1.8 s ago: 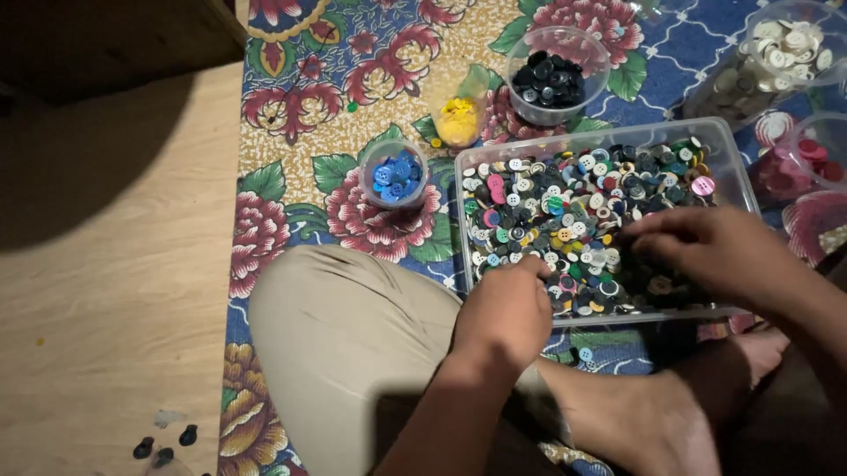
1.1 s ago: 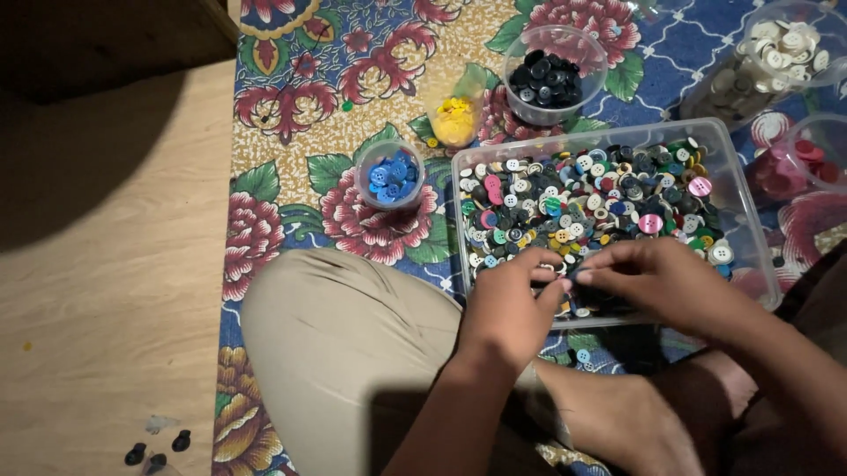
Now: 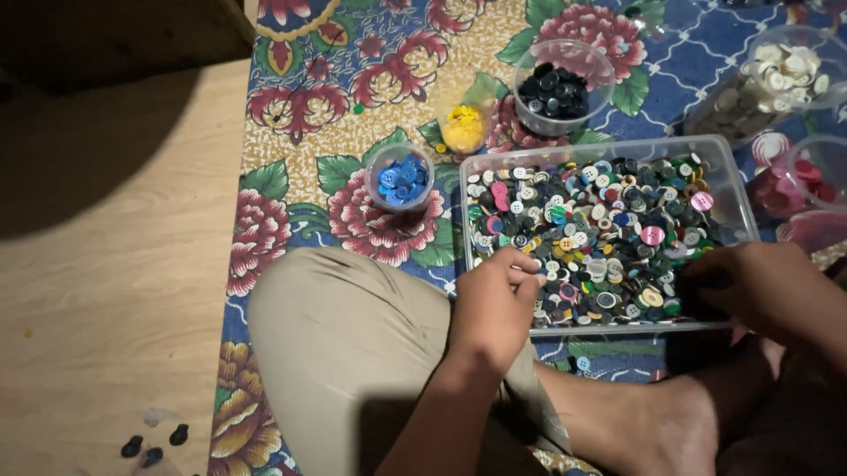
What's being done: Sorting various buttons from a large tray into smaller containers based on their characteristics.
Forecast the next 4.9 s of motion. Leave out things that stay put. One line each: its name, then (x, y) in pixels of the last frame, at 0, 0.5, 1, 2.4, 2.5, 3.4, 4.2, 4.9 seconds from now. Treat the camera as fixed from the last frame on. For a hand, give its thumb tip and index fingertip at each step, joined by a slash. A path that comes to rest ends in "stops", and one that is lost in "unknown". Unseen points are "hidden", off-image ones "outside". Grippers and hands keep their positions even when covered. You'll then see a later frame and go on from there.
bright blue button: hidden (669, 238) (559, 264) hidden hidden hidden hidden hidden
left hand: (530, 283)/(535, 274) (537, 284)/(538, 275) (547, 283)/(552, 274) (401, 201)/(402, 180) (434, 203)/(428, 176) (544, 308)/(548, 299) (554, 294)/(551, 289) (558, 294)/(558, 287)
right hand: (718, 299)/(692, 282) (695, 243)/(675, 227) (579, 270)/(560, 257) (586, 266)/(570, 248) (602, 263)/(587, 243) (618, 312)/(601, 275) (615, 292)/(600, 271) (611, 297)/(602, 280)

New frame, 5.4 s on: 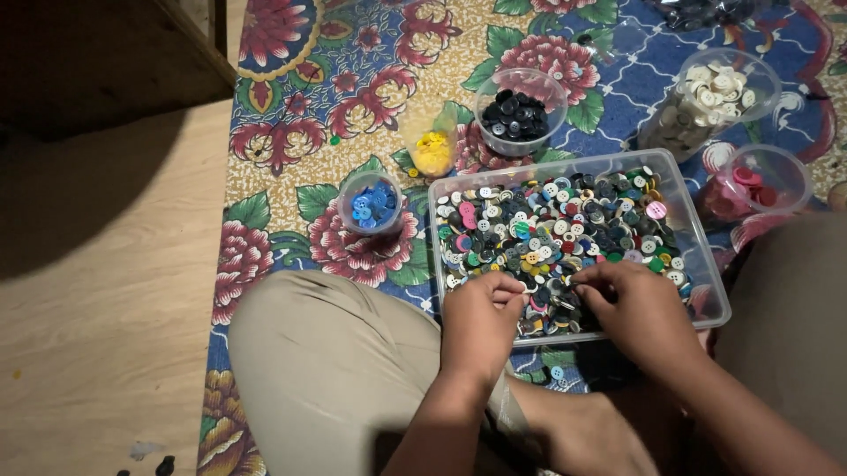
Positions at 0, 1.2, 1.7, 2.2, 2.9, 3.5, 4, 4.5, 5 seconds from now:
pale blue button: hidden hidden hidden (516, 234) hidden hidden (549, 263) (550, 267) (526, 272)
left hand: (518, 302)/(523, 293) (511, 291)/(516, 280) (496, 278)/(500, 262) (497, 289)/(498, 277) (510, 296)/(515, 277) (550, 291)/(546, 270) (539, 276)/(547, 260) (540, 278)/(550, 265) (518, 282)/(521, 276)
right hand: (587, 296)/(584, 285) (620, 270)/(615, 252) (573, 305)/(563, 281) (525, 247)/(523, 230) (566, 278)/(554, 257) (564, 278)/(549, 267) (568, 267)/(556, 250) (562, 277)/(547, 258) (578, 291)/(578, 257)

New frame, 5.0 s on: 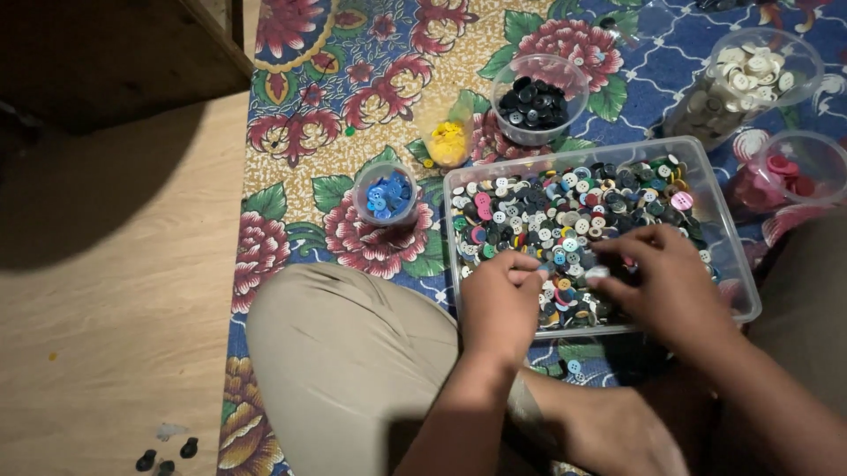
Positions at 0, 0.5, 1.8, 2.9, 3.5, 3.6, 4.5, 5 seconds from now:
small dark button: hidden hidden hidden (590, 240) (546, 265) (539, 269) hidden hidden
left hand: (535, 279)/(539, 272) (436, 222)/(432, 221) (531, 264)/(540, 245) (526, 294)/(527, 270) (536, 282)/(537, 268) (528, 274)/(529, 263) (372, 198)/(374, 201) (441, 210)/(426, 189)
right hand: (600, 288)/(600, 253) (625, 257)/(614, 239) (649, 261)/(639, 234) (595, 246)/(610, 248) (558, 268)/(532, 269) (552, 277)/(528, 267) (647, 218)/(651, 205) (634, 220)/(625, 215)

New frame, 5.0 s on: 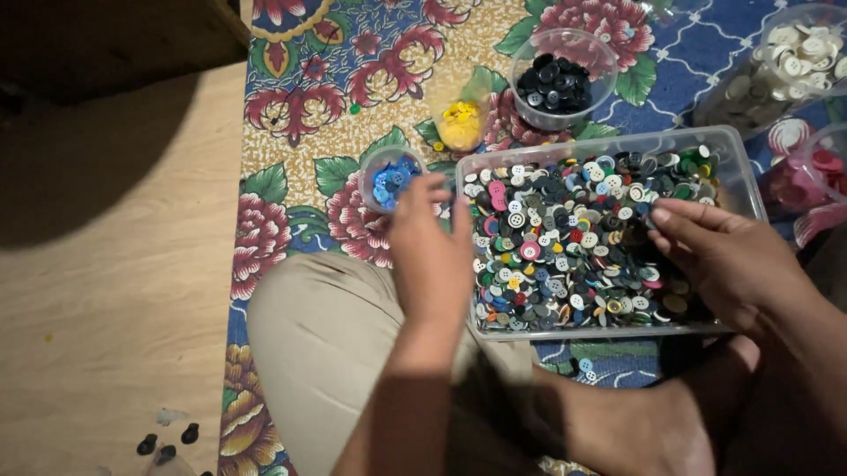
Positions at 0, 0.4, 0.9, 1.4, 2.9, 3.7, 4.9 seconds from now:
grey-blue button: (650, 217) (607, 243) hidden hidden hidden hidden hidden
navy blue button: hidden hidden (654, 212) (582, 264) hidden hidden hidden
left hand: (459, 207)/(443, 183) (582, 258)/(577, 223) (560, 287)/(558, 259) (580, 281)/(578, 263) (504, 216)/(516, 198) (391, 194)/(393, 187) (534, 303)/(548, 281)
right hand: (670, 218)/(657, 211) (630, 251)/(619, 219) (676, 232)/(680, 218) (604, 269)/(591, 260) (629, 247)/(631, 241) (612, 256)/(593, 254) (633, 288)/(634, 260)

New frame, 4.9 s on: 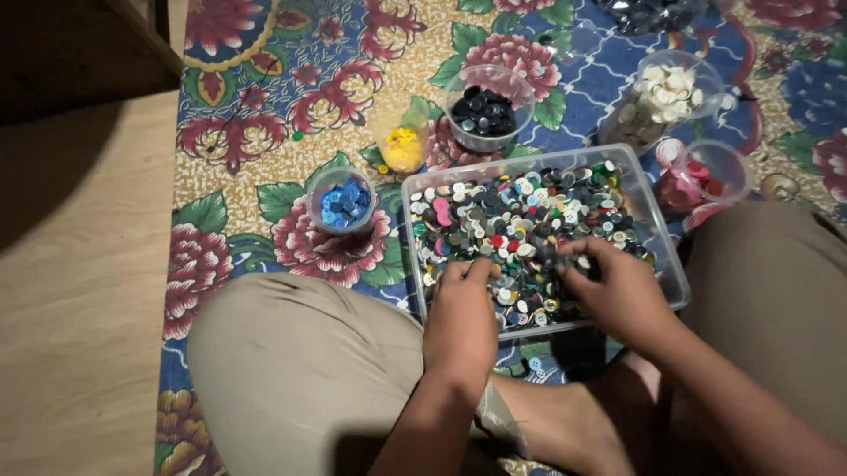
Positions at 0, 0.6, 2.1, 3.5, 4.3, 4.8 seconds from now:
navy blue button: hidden hidden hidden hidden (470, 261) (448, 254)
left hand: (482, 297)/(493, 277) (487, 287)/(485, 257) (504, 296)/(514, 291) (396, 216)/(393, 183) (467, 278)/(467, 275) (448, 260)/(450, 254)
right hand: (564, 279)/(563, 255) (523, 274)/(504, 237) (557, 270)/(557, 260) (575, 253)/(573, 253) (532, 239)/(529, 246) (547, 223)/(555, 218)

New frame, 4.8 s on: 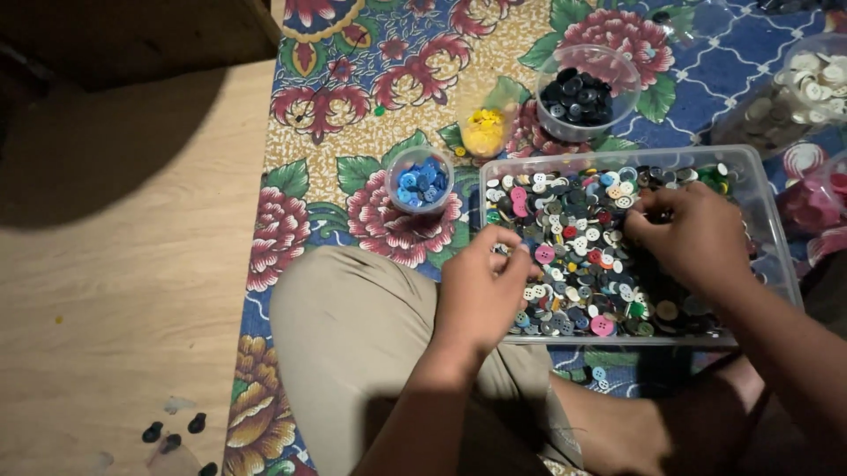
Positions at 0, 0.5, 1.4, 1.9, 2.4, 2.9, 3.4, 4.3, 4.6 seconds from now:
royal blue button: hidden (657, 214) (509, 184) (424, 167) hidden hidden hidden hidden hidden
small blue button: hidden hidden hidden hidden hidden hidden hidden (584, 284) (565, 277)
left hand: (522, 256)/(525, 249) (385, 177)/(384, 186) (556, 254)/(563, 241) (424, 190)/(413, 175) (539, 272)/(539, 263) (579, 313)/(563, 307) (566, 291)/(565, 275) (573, 296)/(572, 279) (558, 287)/(565, 276)
right hand: (636, 224)/(646, 219) (674, 227)/(663, 223) (592, 277)/(581, 272) (689, 250)/(687, 223) (699, 249)/(650, 223) (611, 310)/(592, 310) (673, 270)/(643, 263) (600, 282)/(574, 249) (587, 276)/(580, 241)

